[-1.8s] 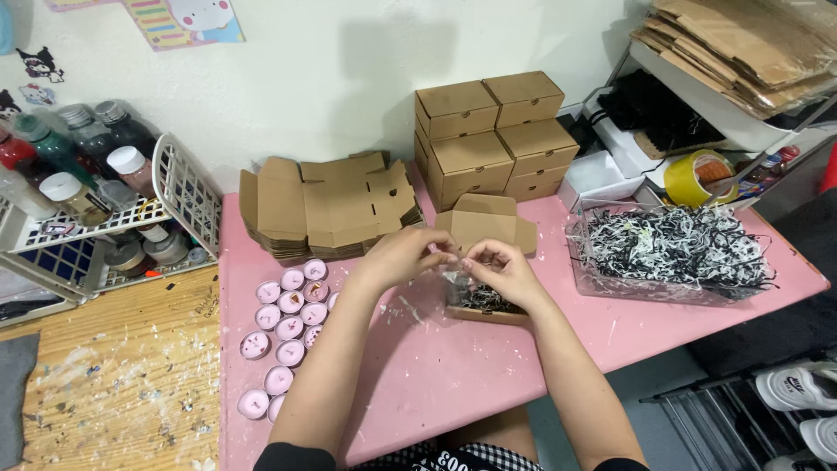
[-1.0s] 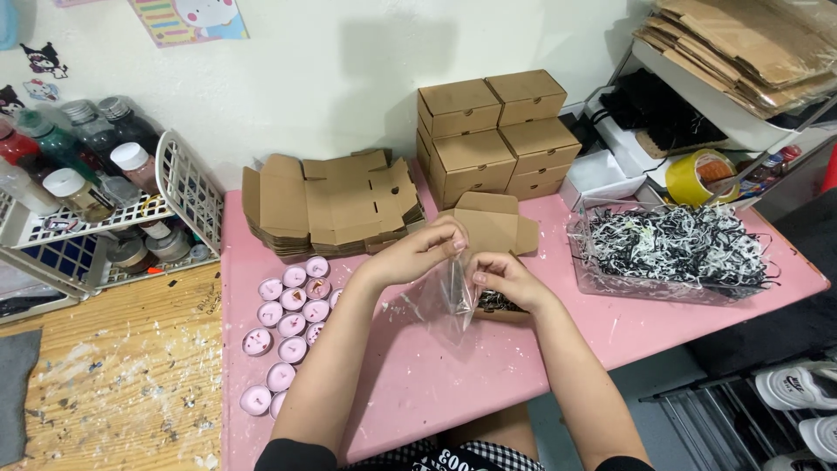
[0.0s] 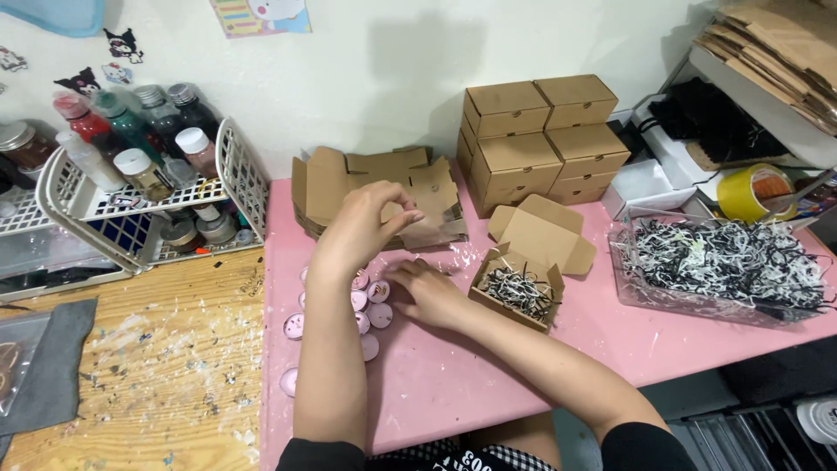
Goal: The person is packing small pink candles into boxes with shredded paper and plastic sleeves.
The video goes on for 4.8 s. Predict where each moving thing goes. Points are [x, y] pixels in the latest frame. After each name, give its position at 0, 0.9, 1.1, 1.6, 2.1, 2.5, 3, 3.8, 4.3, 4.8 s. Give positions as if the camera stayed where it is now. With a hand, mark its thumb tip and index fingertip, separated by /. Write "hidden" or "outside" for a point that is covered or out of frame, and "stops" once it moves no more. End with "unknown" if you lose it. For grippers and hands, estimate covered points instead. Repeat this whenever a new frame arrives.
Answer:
clear plastic sleeve: [435, 242] [459, 268] [465, 271] [470, 259] [474, 256] [506, 240] [541, 246] [590, 248] [536, 272] [527, 281]
pink tealight candle: [378, 292] [472, 210] [480, 224] [486, 237] [481, 261] [513, 258] [568, 252] [606, 259] [558, 277] [541, 288]
bunch of black and white shredded paper: [518, 289] [518, 289] [518, 289] [518, 289] [518, 289] [518, 289] [518, 289] [552, 288] [525, 286] [518, 283]
left hand: [420, 217]/[407, 209] [455, 257]/[453, 250] [461, 254]/[462, 251] [475, 237]/[466, 233] [485, 233]/[481, 223] [490, 217]/[480, 213] [498, 227]/[491, 216] [547, 298]/[544, 293] [503, 247]/[505, 239] [507, 307]/[501, 250]
right hand: [401, 308]/[384, 273] [484, 225]/[473, 189] [490, 238]/[475, 210] [495, 238]/[476, 222] [499, 241]/[497, 239] [525, 260]/[517, 247] [578, 246]/[578, 237] [621, 254]/[623, 250] [567, 268]/[570, 256] [565, 272]/[581, 260]

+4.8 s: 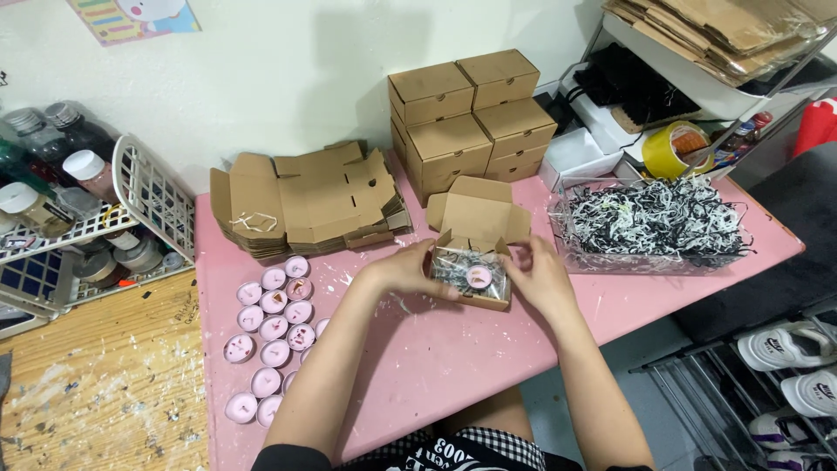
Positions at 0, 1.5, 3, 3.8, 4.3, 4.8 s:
clear plastic sleeve: [467, 270] [471, 237] hidden hidden hidden hidden
pink tealight candle: [479, 276] [477, 237] hidden hidden hidden hidden
small brown cardboard box: [472, 266] [475, 235] [468, 221] [455, 110] [514, 104] [519, 99]
bunch of black and white shredded paper: [458, 273] [458, 239] hidden hidden hidden hidden
left hand: [450, 299]/[440, 241] [465, 262]/[429, 209] [447, 236]/[426, 204] [444, 143]/[408, 102] [491, 143]/[478, 101] [498, 135]/[485, 105]
right hand: [501, 256]/[516, 240] [518, 221]/[493, 224] [495, 231]/[506, 196] [493, 120]/[496, 101] [546, 91]/[557, 80] [551, 87]/[556, 86]

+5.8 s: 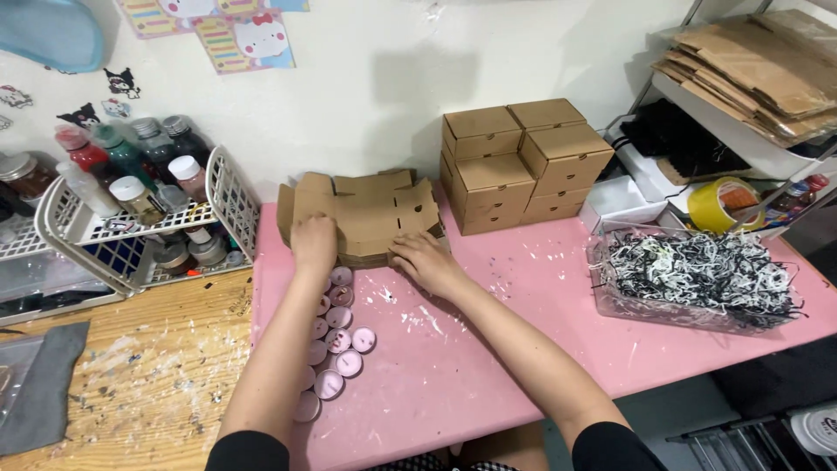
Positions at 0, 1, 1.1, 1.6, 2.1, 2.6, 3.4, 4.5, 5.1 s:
foldable brown cardboard box: [365, 213] [365, 213] [365, 213] [365, 213] [365, 213] [365, 213] [361, 206] [412, 163] [470, 228]
white paper strand: [311, 220] [403, 244] [432, 249] [476, 265] [603, 232] hidden hidden hidden hidden
left hand: [328, 227]/[325, 227] [400, 244]/[407, 239] [423, 250]/[427, 244] [470, 263]/[466, 235] [464, 260]/[460, 241] [420, 242]/[411, 237] [413, 236]/[409, 226] [356, 159]/[350, 156] [407, 230]/[406, 212]
right hand: [395, 260]/[390, 240] [436, 253]/[439, 224] [442, 254]/[448, 216] [484, 269]/[478, 253] [603, 232]/[601, 227] [646, 262]/[668, 249] [428, 268]/[426, 231] [420, 275]/[433, 232] [534, 240]/[526, 229]

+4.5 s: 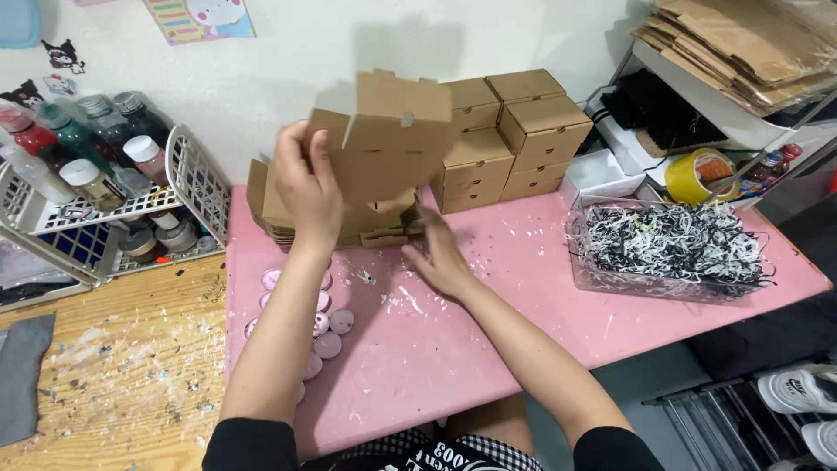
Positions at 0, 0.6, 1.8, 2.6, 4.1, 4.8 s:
foldable brown cardboard box: [386, 137] [448, 204] [463, 204] [461, 203] [453, 195] [456, 213]
left hand: [325, 134]/[318, 132] [383, 208]/[382, 189] [411, 230]/[397, 165] [451, 293]/[443, 199] [428, 238]/[399, 195] [436, 235]/[429, 217]
right hand: [402, 254]/[413, 210] [515, 213]/[507, 203] [518, 252]/[522, 171] [512, 231]/[505, 177] [488, 215]/[489, 185] [503, 202]/[498, 199]

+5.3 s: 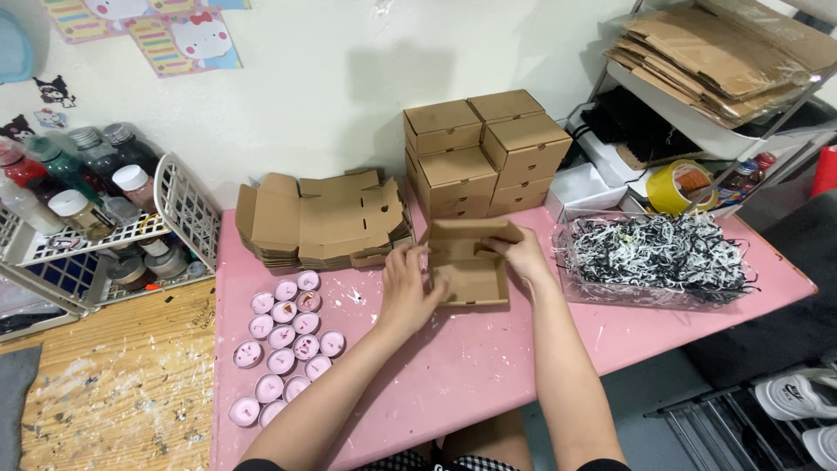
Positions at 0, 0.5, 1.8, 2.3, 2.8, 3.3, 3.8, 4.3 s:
bunch of black and white shredded paper: hidden hidden hidden [626, 243] [605, 244] [508, 186] [430, 204] [468, 234]
left hand: [445, 279]/[422, 248] [455, 297]/[459, 288] [511, 296]/[509, 269] [599, 249]/[607, 240] [594, 230]/[600, 227] [484, 169]/[497, 157] [406, 188]/[417, 176] [456, 222]/[465, 212]
right hand: [486, 242]/[483, 231] [487, 223]/[481, 221] [620, 250]/[625, 237] [626, 251]/[638, 221] [613, 265]/[614, 258] [616, 260]/[621, 241] [512, 243]/[513, 237] [590, 249]/[604, 235]

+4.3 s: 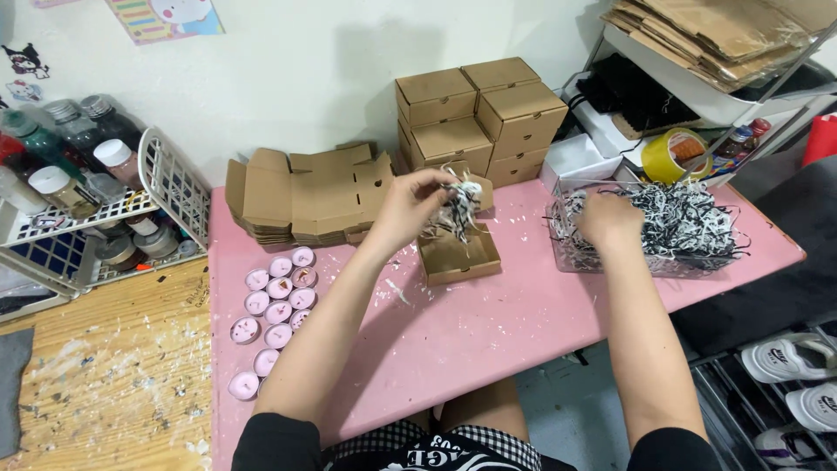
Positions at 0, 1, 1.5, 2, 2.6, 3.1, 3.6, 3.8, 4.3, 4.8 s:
bunch of black and white shredded paper: [460, 204] [442, 251] [450, 266] [461, 267] [460, 255] [463, 256] [450, 265] stops
clear plastic sleeve: hidden hidden hidden hidden hidden [592, 109] [446, 212] [447, 205] [443, 266] [420, 305]
left hand: [448, 193]/[457, 182] [406, 247]/[408, 225] [430, 254]/[437, 248] [444, 277]/[448, 254] [450, 293]/[456, 278] [463, 283]/[459, 273] [439, 247]/[412, 210] [418, 218]/[406, 198] [423, 251]/[413, 230] [419, 278]/[419, 257]
right hand: [579, 219]/[593, 206] [473, 263]/[457, 246] [477, 253]/[453, 255] [480, 247]/[490, 238] [555, 176]/[569, 161] [576, 120]/[603, 103] [473, 215]/[481, 206] [470, 220]/[476, 214] [455, 256]/[462, 205] [438, 283]/[435, 263]

